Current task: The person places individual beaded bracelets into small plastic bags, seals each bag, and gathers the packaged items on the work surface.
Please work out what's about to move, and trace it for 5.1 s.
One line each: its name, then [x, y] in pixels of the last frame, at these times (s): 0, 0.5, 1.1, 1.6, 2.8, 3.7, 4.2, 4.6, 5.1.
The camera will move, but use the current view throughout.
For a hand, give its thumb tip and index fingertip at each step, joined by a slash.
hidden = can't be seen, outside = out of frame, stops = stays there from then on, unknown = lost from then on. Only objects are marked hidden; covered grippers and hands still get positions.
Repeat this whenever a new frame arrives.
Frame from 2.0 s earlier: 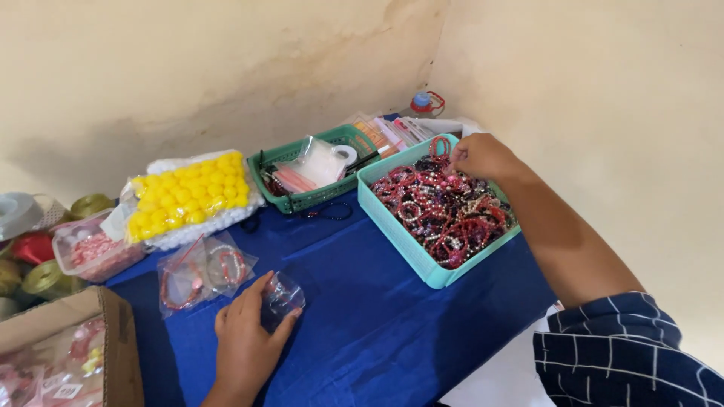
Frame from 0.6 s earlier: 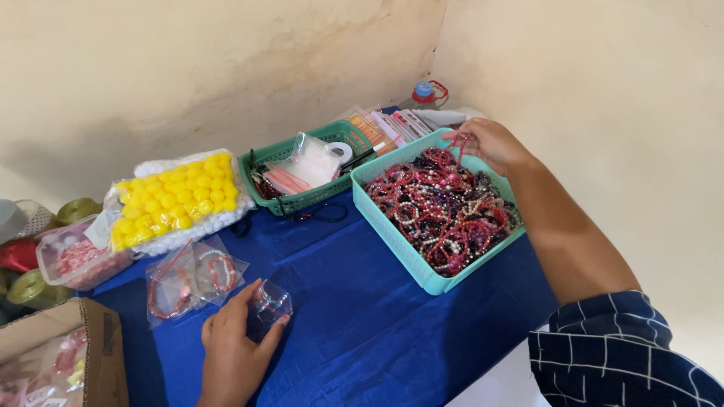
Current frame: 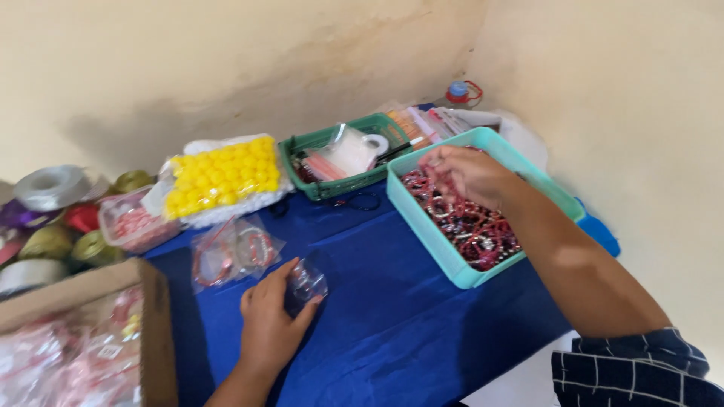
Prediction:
red beaded bracelet: [439, 175] [335, 251] [311, 276] [300, 287] [332, 314] [338, 321] [326, 319] [318, 313] [321, 310]
small clear zip bag: [305, 283] [308, 284] [301, 279] [300, 279] [328, 300] [333, 310] [321, 304] [314, 298] [316, 296]
left hand: [318, 301]/[293, 261] [317, 307]/[290, 261] [316, 297]/[286, 259] [316, 293]/[283, 256] [298, 276]/[302, 278] [310, 284]/[307, 283] [296, 276]/[294, 281] [285, 273]/[287, 277] [297, 275]/[294, 273]
right hand: [436, 167]/[423, 165] [334, 220]/[323, 209] [324, 264]/[307, 248] [319, 284]/[316, 268] [327, 272]/[327, 244] [322, 280]/[323, 245] [327, 270]/[330, 231] [331, 261]/[334, 222] [336, 255]/[343, 227]

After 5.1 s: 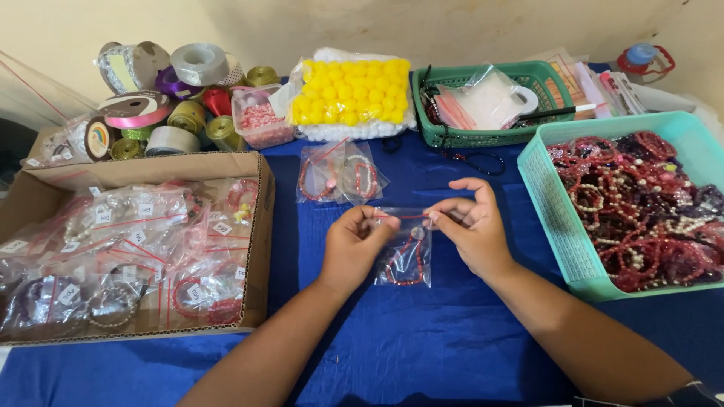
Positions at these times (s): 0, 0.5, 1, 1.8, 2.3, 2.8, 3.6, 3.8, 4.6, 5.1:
red beaded bracelet: [405, 263] [405, 264] [420, 258] [348, 190] [347, 188] [338, 181] stops
small clear zip bag: [404, 249] [404, 249] [419, 243] [348, 182] [345, 182] [338, 176] stops
small clear zip bag: hidden hidden hidden hidden hidden hidden [455, 117] [453, 117] [449, 119] [410, 202]
left hand: [393, 223]/[390, 220] [382, 215]/[393, 218] [413, 243]/[407, 219] [353, 209]/[310, 187] [378, 219]/[324, 189] [410, 275]/[403, 229] [414, 276]/[409, 230] [413, 275]/[408, 228] [406, 254]/[402, 222] [402, 234]/[401, 231]
right hand: [437, 215]/[453, 187] [435, 211]/[453, 193] [441, 205]/[440, 201] [368, 171]/[360, 150] [361, 176]/[365, 166] [466, 110]/[471, 100] [458, 101]/[466, 114] [462, 108]/[464, 114] [449, 128]/[446, 126] [409, 237]/[405, 223]

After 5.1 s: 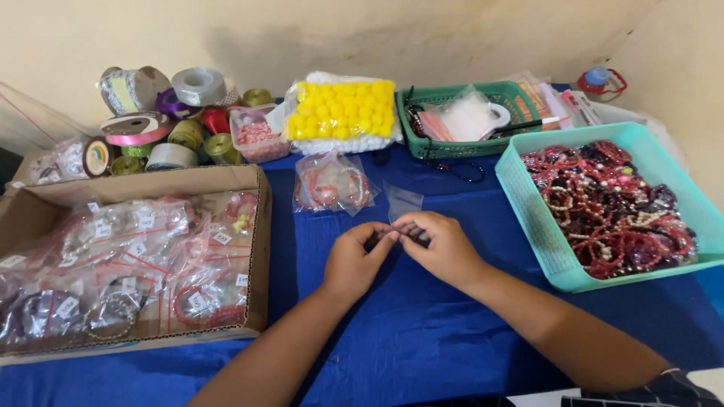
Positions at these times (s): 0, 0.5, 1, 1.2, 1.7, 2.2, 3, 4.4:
small clear zip bag: [402, 207] [413, 208] [410, 210] [405, 211] [401, 214] [409, 219] [406, 221] [403, 220]
left hand: [395, 236]/[394, 234] [396, 239]/[395, 235] [396, 240]/[392, 239] [397, 244]/[390, 245] [397, 247]/[389, 247] [394, 248]/[386, 248] [388, 233]/[367, 196] [375, 219]/[379, 222]
right hand: [401, 239]/[397, 226] [405, 241]/[403, 233] [404, 242]/[400, 230] [405, 244]/[398, 233] [405, 245]/[400, 235] [417, 241]/[410, 231] [428, 222]/[420, 224] [439, 207]/[431, 202]

